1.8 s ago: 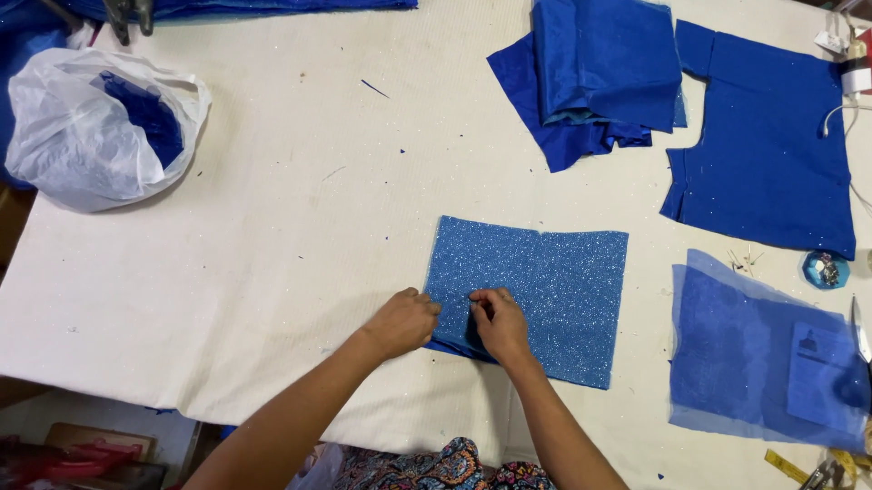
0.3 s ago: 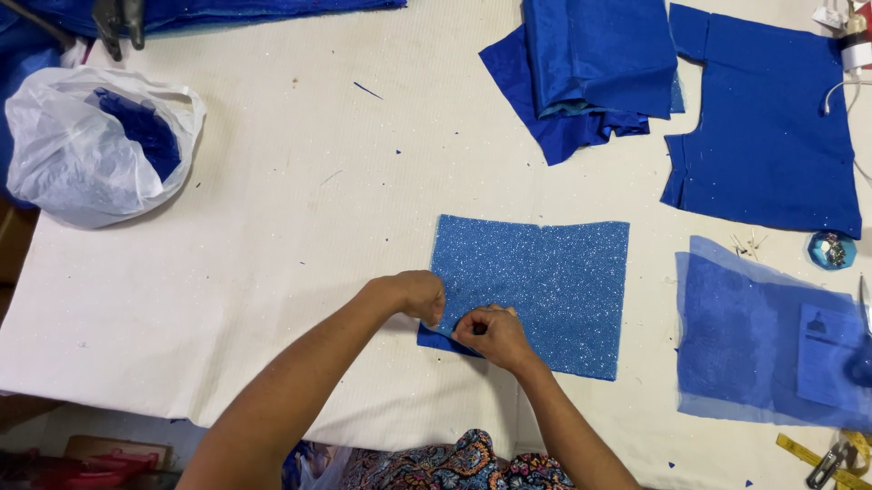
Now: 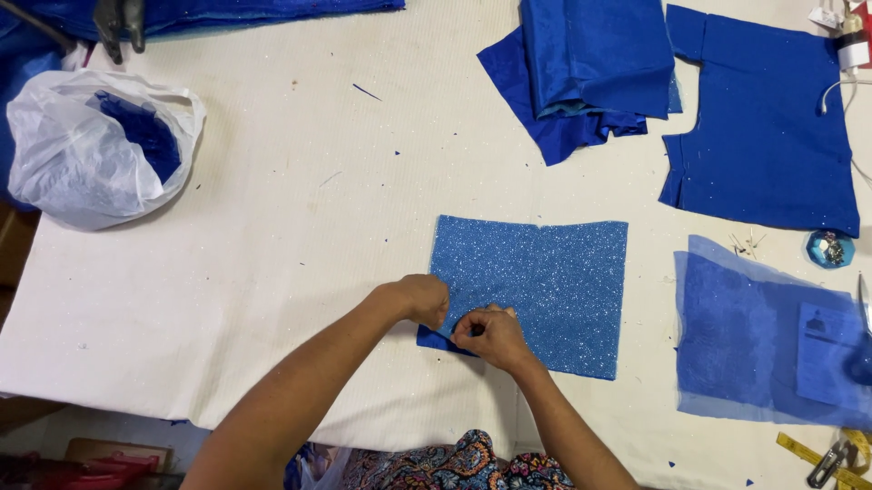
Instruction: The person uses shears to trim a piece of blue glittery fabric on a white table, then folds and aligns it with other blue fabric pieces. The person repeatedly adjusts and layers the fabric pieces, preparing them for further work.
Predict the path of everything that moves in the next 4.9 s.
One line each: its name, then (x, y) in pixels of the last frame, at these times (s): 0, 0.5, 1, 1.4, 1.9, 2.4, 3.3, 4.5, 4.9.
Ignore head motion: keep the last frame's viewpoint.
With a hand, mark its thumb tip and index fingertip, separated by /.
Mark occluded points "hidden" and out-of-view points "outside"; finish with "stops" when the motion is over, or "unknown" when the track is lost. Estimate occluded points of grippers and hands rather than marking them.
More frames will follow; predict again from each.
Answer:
sheer light blue glitter tulle piece: (527, 295) (528, 295) (530, 295) (532, 295) (533, 295) (534, 294) (535, 294) (537, 292) (548, 286)
left hand: (431, 328)/(437, 327) (432, 317)/(434, 300) (461, 326)/(445, 325) (463, 327)/(454, 320) (456, 322)/(456, 321) (459, 324)/(458, 322) (446, 303)/(447, 319) (445, 340)/(454, 310) (458, 334)/(471, 309)
right hand: (455, 340)/(458, 338) (452, 340)/(461, 336) (448, 341)/(466, 336) (452, 341)/(463, 334) (464, 328)/(458, 326) (465, 327)/(461, 327) (470, 319)/(465, 323) (455, 333)/(463, 305) (477, 321)/(475, 305)

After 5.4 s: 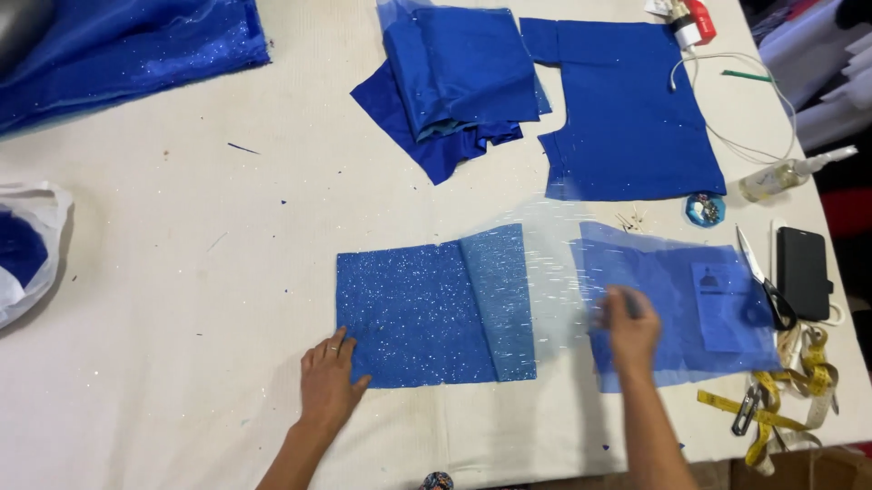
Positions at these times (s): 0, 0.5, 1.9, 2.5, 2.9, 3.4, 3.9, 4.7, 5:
sheer light blue glitter tulle piece: (534, 283) (642, 308) stops
blue glittery layered fabric panel: (416, 320) (416, 320) (457, 313) (457, 313) (457, 313) (454, 313) (455, 313) (457, 311) (451, 314)
left hand: (369, 378)/(353, 340) (370, 379)/(354, 339) (316, 360)/(328, 360) (336, 395)/(330, 364) (337, 397)/(331, 368) (337, 398)/(332, 367) (338, 389)/(333, 369) (322, 379)/(321, 366) (327, 321)/(338, 339)
right hand: (612, 292)/(610, 289) (738, 328)/(742, 329) (354, 395)/(358, 375) (357, 382)/(358, 379) (351, 390)/(355, 379) (349, 395)/(355, 380) (351, 392)/(355, 378) (382, 360)/(382, 371) (370, 371)/(372, 378)

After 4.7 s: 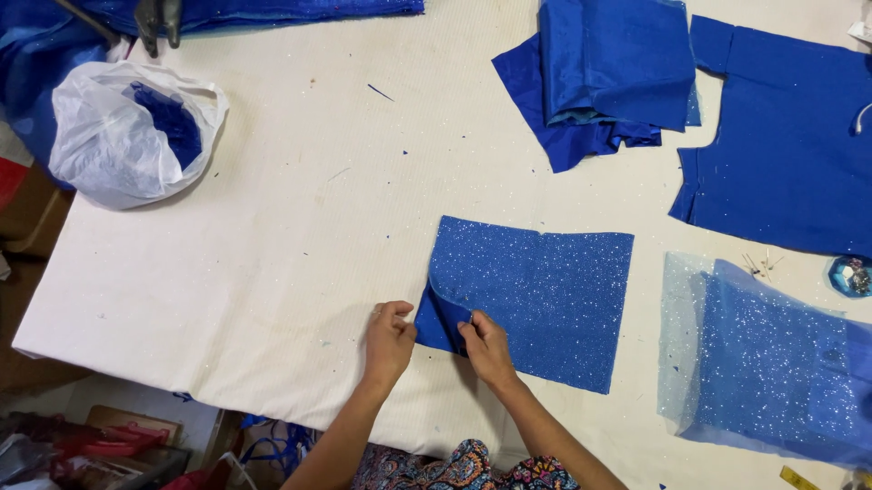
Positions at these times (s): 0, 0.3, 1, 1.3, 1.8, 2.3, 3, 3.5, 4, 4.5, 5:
blue glittery layered fabric panel: (529, 302) (525, 301) (524, 298) (521, 294) (525, 295) (526, 283) (526, 280) (527, 271) (534, 262) (529, 293) (525, 303)
sewing pin: hidden hidden hidden hidden hidden hidden hidden (573, 357) (631, 189) stops
left hand: (411, 324)/(412, 311) (432, 272)/(429, 292) (440, 287)/(431, 287) (433, 336)/(427, 296) (448, 325)/(452, 321) (468, 281)/(459, 280) (472, 261)/(456, 270) (469, 263)/(457, 269) (474, 277)/(466, 281) (453, 311)/(461, 309) (401, 333)/(399, 319)
right hand: (464, 325)/(461, 334) (456, 331)/(456, 337) (470, 301)/(470, 295) (484, 338)/(483, 328) (495, 361)/(493, 355) (471, 353)/(463, 337) (471, 295)/(474, 298) (577, 353)/(573, 351) (637, 203)/(641, 199) (583, 324)/(596, 344) (437, 356)/(437, 339)

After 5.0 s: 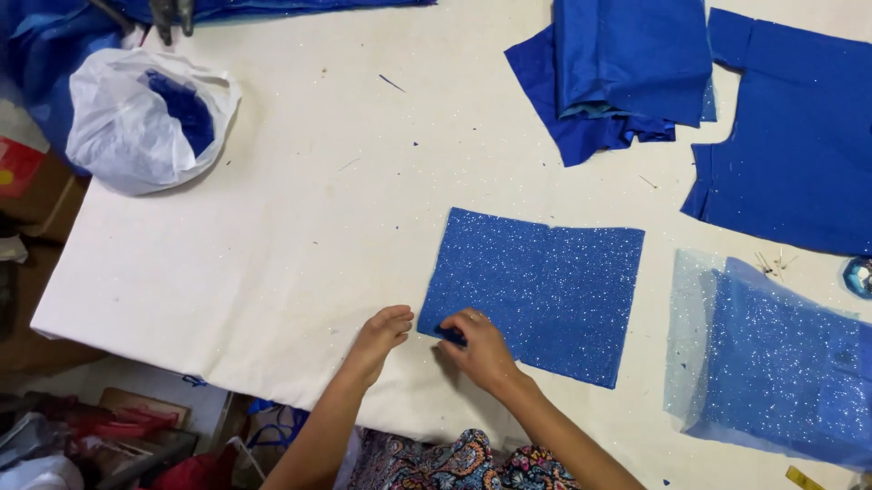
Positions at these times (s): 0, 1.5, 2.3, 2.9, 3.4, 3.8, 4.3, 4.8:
blue glittery layered fabric panel: (534, 295) (539, 297) (546, 297) (545, 288) (527, 287) (446, 278) (354, 270) (339, 269)
plain blue satin panel: hidden hidden hidden (525, 351) (525, 351) (525, 351) (545, 284) (535, 291)
left hand: (409, 321)/(408, 308) (401, 302)/(408, 298) (432, 271)/(443, 290) (486, 272)/(486, 263) (445, 265)/(446, 250) (374, 270)/(374, 254) (280, 263)/(280, 247) (264, 261)/(263, 251)
right hand: (445, 346)/(446, 329) (498, 312)/(505, 316) (521, 325)/(528, 333) (435, 380)/(443, 331) (553, 327)/(556, 314) (563, 316)/(593, 289) (571, 313)/(604, 291) (604, 312)/(632, 312)

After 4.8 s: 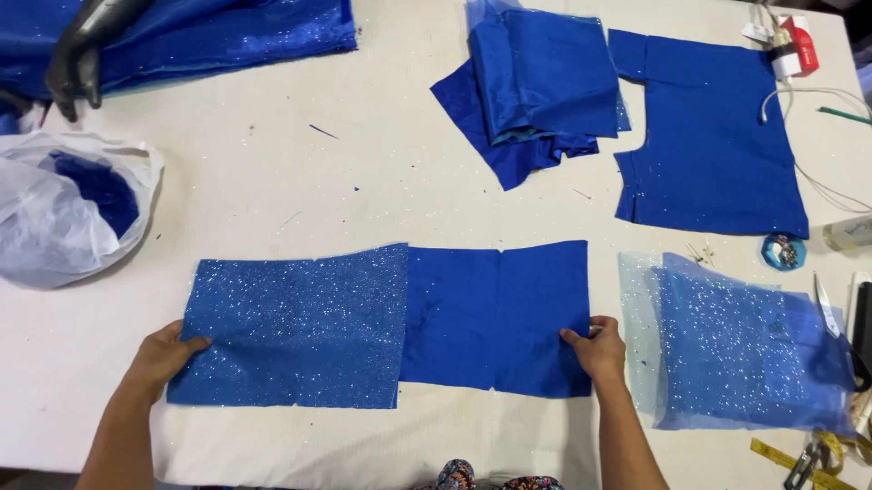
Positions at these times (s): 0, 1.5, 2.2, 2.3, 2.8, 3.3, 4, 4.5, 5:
plain blue satin panel: (496, 320) (508, 323) (517, 319) (517, 318) (516, 319) (519, 320) (518, 321) (534, 331) (621, 248)
plain blue satin panel: hidden hidden hidden hidden hidden hidden hidden (614, 332) (622, 309)
left hand: (209, 339)/(208, 327) (454, 351)/(453, 338) (520, 317)/(520, 317) (521, 317)/(521, 317) (525, 320)/(525, 319) (565, 319)/(565, 315) (573, 322)/(573, 319) (525, 322)/(526, 323) (389, 326)/(390, 313)
right hand: (564, 328)/(590, 323) (535, 346)/(536, 336) (539, 352)/(536, 340) (539, 352)/(537, 340) (534, 353)/(538, 344) (566, 333)/(574, 313) (579, 326)/(580, 313) (655, 322)/(670, 303) (621, 326)/(646, 309)

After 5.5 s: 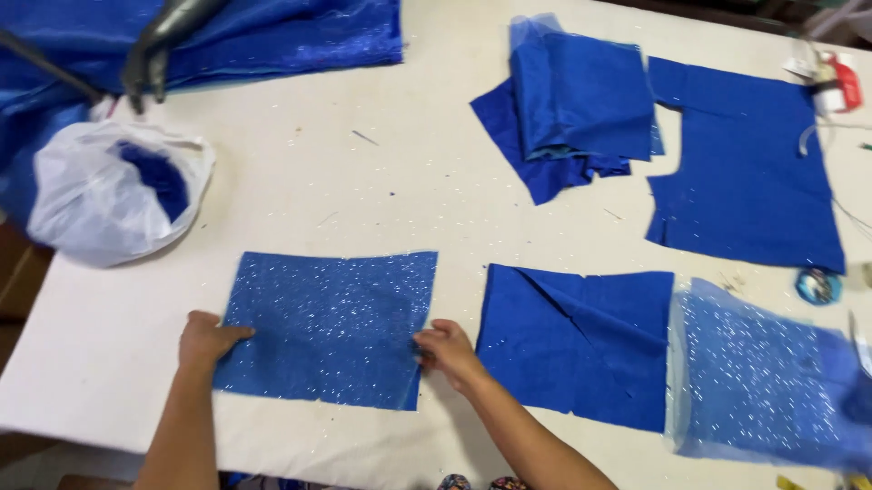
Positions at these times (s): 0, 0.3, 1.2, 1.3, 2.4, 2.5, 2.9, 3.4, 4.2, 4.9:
blue glittery layered fabric panel: (327, 329) (321, 327) (532, 323) (553, 328) (581, 340) (580, 340) (576, 340) (578, 339) (584, 331) (566, 335)
plain blue satin panel: (575, 346) (575, 346) (575, 346) (575, 346) (575, 346) (575, 346) (575, 346) (575, 346) (590, 325) (570, 331)
left hand: (253, 331)/(218, 322) (255, 325)/(239, 326) (467, 319)/(462, 316) (488, 321)/(483, 317) (518, 298)/(507, 287) (516, 290)/(511, 280) (514, 290)/(513, 280) (515, 291)/(514, 272) (520, 283)/(497, 269) (488, 320)/(484, 317)
right hand: (414, 335)/(434, 323) (396, 332)/(421, 340) (608, 326)/(607, 318) (629, 338)/(629, 336) (653, 329)/(658, 326) (652, 330)/(657, 327) (652, 335)/(656, 331) (654, 335)/(658, 329) (652, 319)/(657, 315) (651, 346)/(656, 347)

